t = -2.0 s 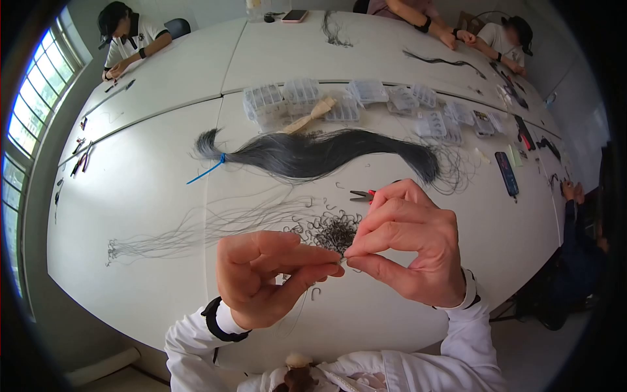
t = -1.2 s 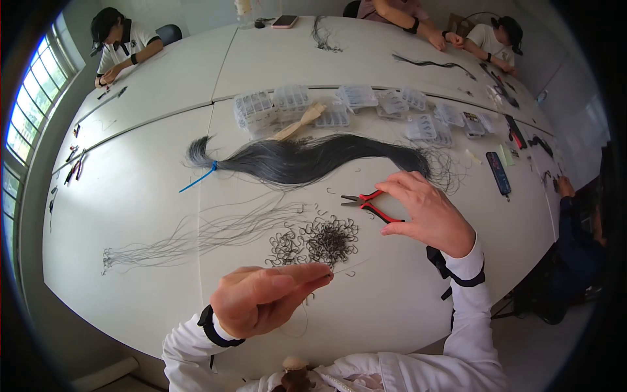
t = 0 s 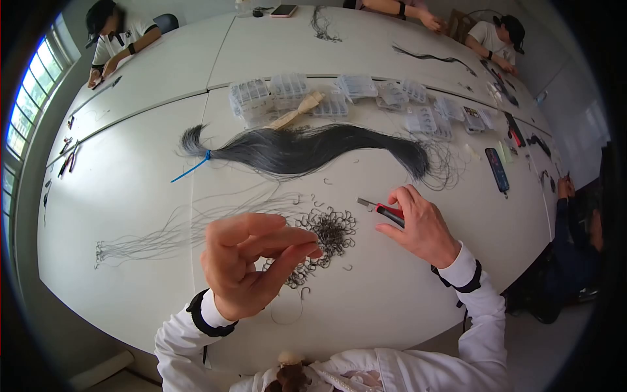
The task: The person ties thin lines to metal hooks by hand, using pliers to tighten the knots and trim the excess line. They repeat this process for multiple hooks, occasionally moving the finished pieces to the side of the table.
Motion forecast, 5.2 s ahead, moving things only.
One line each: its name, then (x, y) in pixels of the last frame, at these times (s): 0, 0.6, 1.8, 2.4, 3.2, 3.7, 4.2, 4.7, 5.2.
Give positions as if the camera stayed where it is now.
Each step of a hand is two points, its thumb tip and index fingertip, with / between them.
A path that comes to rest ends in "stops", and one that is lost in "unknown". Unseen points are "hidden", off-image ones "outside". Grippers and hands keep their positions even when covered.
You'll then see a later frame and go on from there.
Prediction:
red-handled pliers: (384, 210) (443, 175) (400, 235) (404, 239) (479, 165) (532, 149) (544, 160) (546, 163) (548, 165)
metal hook with tied line: (319, 247) (320, 248) (312, 250) (321, 252) (300, 217) (313, 222) (320, 231) stops
left hand: (300, 249)/(270, 219) (302, 253)/(276, 225) (295, 256)/(279, 232) (297, 254)/(267, 226) (281, 220)/(244, 160) (286, 224)/(263, 171) (296, 237)/(277, 183) (294, 236)/(271, 179) (295, 238)/(268, 179)
right hand: (381, 222)/(398, 211) (454, 223)/(427, 194) (422, 251)/(403, 220) (415, 247)/(404, 223) (483, 177)/(480, 150) (531, 153)/(533, 136) (542, 168)/(546, 156) (545, 169)/(549, 158) (546, 170)/(549, 160)

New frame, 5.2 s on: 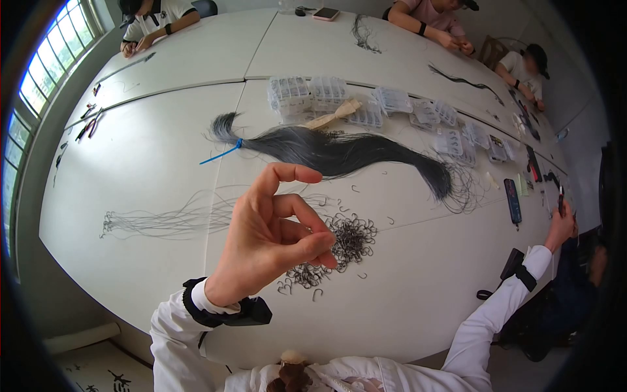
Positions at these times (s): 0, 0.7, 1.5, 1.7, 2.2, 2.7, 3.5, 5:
red-handled pliers: (561, 203) (433, 191) (405, 195) (403, 187) stops
metal hook with tied line: (336, 237) (358, 270) (360, 277) (357, 269) (356, 262) (357, 257) (356, 254) (355, 261)
left hand: (331, 238)/(310, 177) (332, 270)/(321, 216) (339, 287)/(320, 252) (338, 280)/(313, 239) (339, 275)/(314, 231) (340, 264)/(316, 198) (343, 250)/(310, 188) (331, 264)/(310, 202)
right hand: (559, 208)/(563, 199) (439, 204)/(444, 191) (395, 208)/(397, 192) (373, 264)/(376, 247) (360, 265)/(364, 258) (366, 258)/(369, 252) (363, 258)/(368, 252) (355, 268)/(362, 265)

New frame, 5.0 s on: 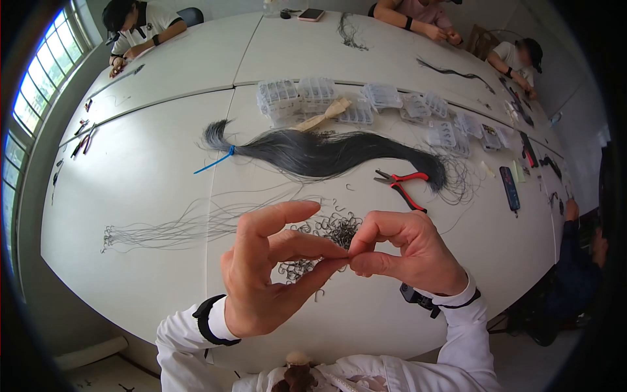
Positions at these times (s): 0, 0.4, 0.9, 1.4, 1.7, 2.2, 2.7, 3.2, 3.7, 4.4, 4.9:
metal hook with tied line: (350, 259) (351, 251) (310, 231) (215, 232) (192, 224) (207, 215) hidden hidden hidden hidden hidden
thin dark line strand: hidden hidden hidden hidden hidden hidden hidden hidden (325, 138) (293, 132) (294, 134)
left hand: (327, 264)/(301, 204) (323, 257)/(294, 188) (200, 247)/(173, 197) (114, 252)/(111, 250) (101, 243)/(100, 241) (102, 239)/(101, 237) (81, 216)/(78, 217) (241, 179)/(239, 177) (291, 150)/(293, 146) (284, 139)/(283, 135) (236, 152)/(244, 143)
right hand: (351, 266)/(357, 262) (367, 252)/(376, 253) (444, 202)/(452, 204) (375, 191)/(383, 190) (319, 186)/(318, 184) (347, 138)/(338, 134) (343, 158)/(338, 153) (343, 143)/(339, 142) (348, 139)/(342, 138) (300, 144)/(301, 136) (301, 134)/(305, 132)

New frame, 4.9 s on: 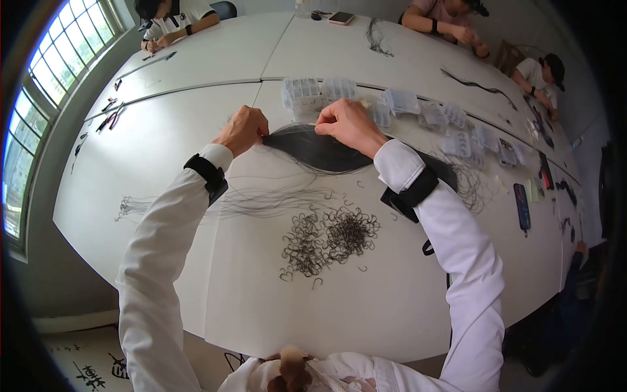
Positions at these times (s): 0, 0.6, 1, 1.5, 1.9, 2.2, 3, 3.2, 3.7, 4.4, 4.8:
thin dark line strand: (312, 127) (525, 78) (493, 253) (430, 296) (411, 319) (368, 330) (424, 255) (424, 255) (426, 244) (368, 217) (370, 216)
small metal hook: hidden hidden hidden hidden hidden hidden hidden hidden (363, 235) (365, 219) (367, 220)
left hand: (256, 140)/(265, 132) (258, 133)/(265, 120) (431, 269)/(451, 195) (370, 312)/(366, 312) (362, 323)/(365, 323) (362, 333)/(364, 331) (361, 256)/(363, 251) (363, 248)/(366, 240) (355, 236)/(359, 233) (350, 224)/(356, 217) (360, 224)/(360, 215)
right hand: (318, 128)/(322, 127) (568, 71)/(561, 68) (510, 261)/(508, 256) (473, 282)/(475, 278) (416, 318)/(419, 273) (359, 346)/(358, 322) (429, 254)/(429, 255) (429, 254)/(428, 255) (430, 240)/(430, 241) (371, 220)/(372, 222) (373, 215)/(363, 224)

